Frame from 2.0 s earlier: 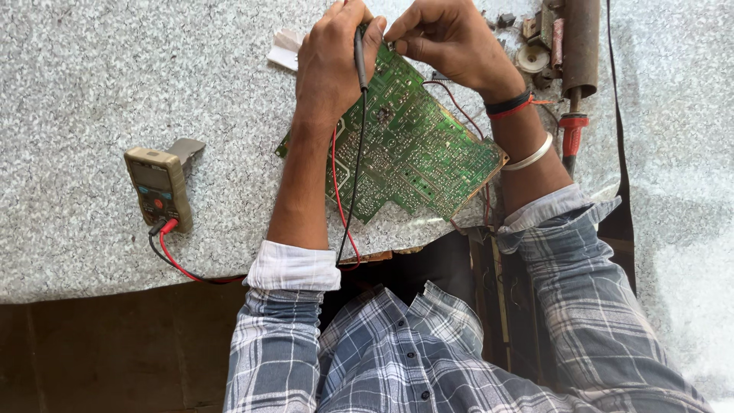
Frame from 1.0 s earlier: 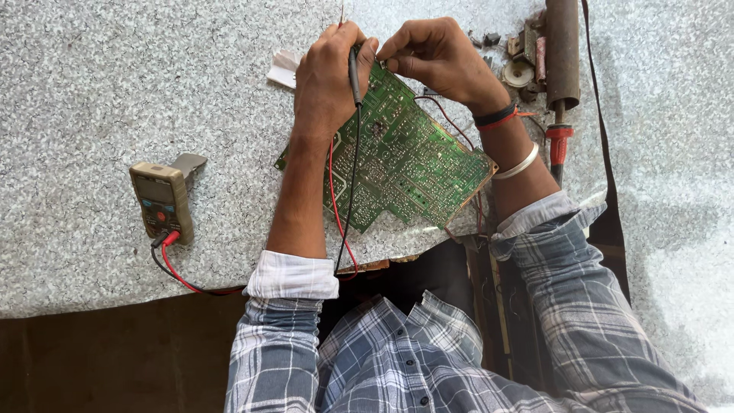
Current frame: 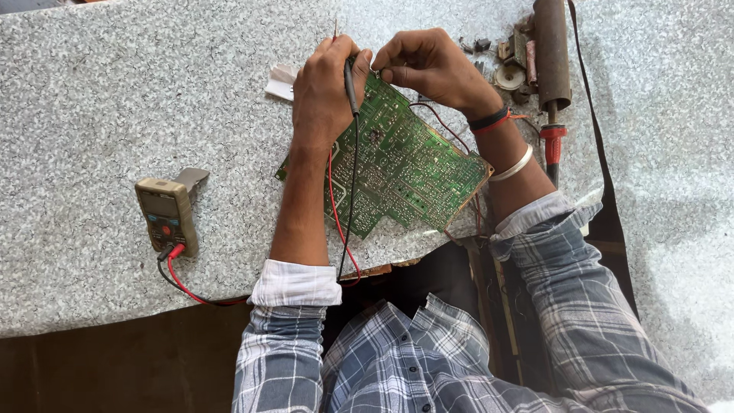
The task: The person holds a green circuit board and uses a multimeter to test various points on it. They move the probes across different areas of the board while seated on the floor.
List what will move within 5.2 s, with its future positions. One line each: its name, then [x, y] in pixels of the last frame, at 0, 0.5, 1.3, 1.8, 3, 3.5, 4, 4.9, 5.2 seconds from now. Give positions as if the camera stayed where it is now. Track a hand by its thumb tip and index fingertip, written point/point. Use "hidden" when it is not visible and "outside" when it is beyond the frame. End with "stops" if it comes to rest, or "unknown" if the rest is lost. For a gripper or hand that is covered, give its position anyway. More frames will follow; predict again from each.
tiny electronic component: [377, 72] [383, 79] [396, 83] [388, 77] [405, 30] [415, 19] hidden hidden hidden
left hand: [369, 50]/[355, 64] [367, 50]/[354, 66] [372, 52]/[359, 62] [374, 53]/[360, 60] [372, 49]/[354, 62] [371, 51]/[358, 69] [366, 47]/[357, 67] [364, 46]/[361, 55] [364, 47]/[362, 46]
right hand: [385, 79]/[378, 72] [391, 81]/[382, 75] [403, 88]/[398, 82] [396, 83]/[395, 78] [411, 34]/[402, 28] [420, 23]/[416, 16] [397, 43]/[398, 38] [392, 48]/[393, 44] [391, 48]/[392, 44]

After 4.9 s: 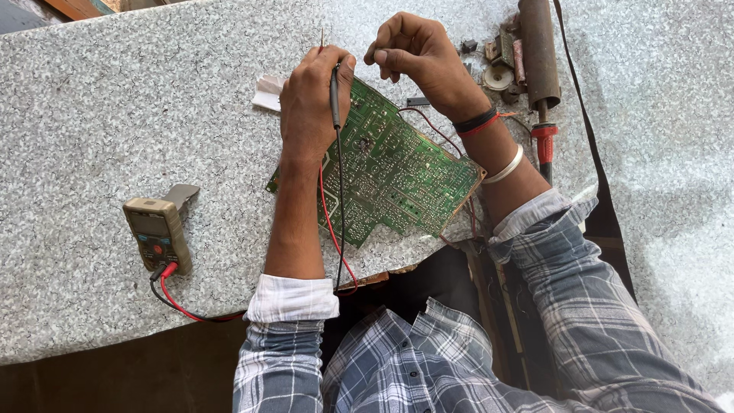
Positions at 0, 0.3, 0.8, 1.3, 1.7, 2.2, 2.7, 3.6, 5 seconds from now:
tiny electronic component: hidden hidden hidden [361, 76] [360, 77] [367, 79] [380, 74] [372, 81] hidden
left hand: [350, 55]/[348, 64] [350, 57]/[348, 55] [350, 55]/[349, 46] [349, 53]/[348, 54] [348, 54]/[348, 54] [345, 53]/[344, 54] [349, 53]/[347, 53] [351, 51]/[343, 69] [349, 53]/[339, 71]
right hand: [378, 56]/[379, 52] [378, 56]/[378, 52] [376, 60]/[376, 53] [366, 81]/[362, 75] [367, 82]/[359, 78] [375, 86]/[367, 81] [386, 79]/[376, 69] [378, 87]/[374, 83] [392, 98]/[384, 89]

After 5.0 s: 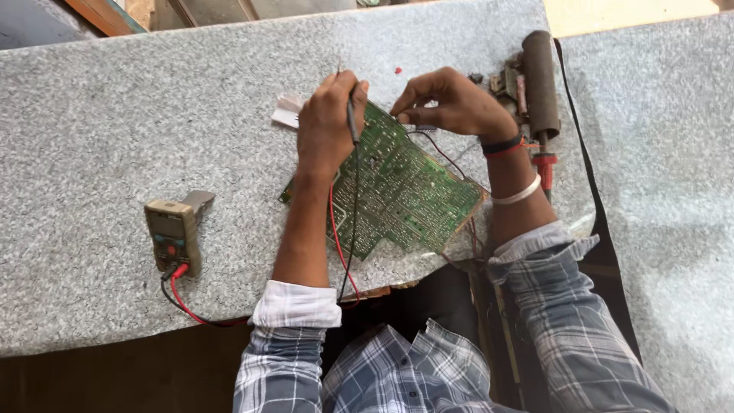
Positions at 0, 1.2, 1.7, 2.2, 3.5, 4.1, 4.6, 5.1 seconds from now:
right hand: [402, 122]/[395, 114] [392, 112]/[388, 105] [393, 116]/[389, 112] [391, 116]/[393, 114] [392, 119]/[393, 116] [387, 116]/[384, 110] [375, 113]/[373, 105] [373, 120]/[371, 112]

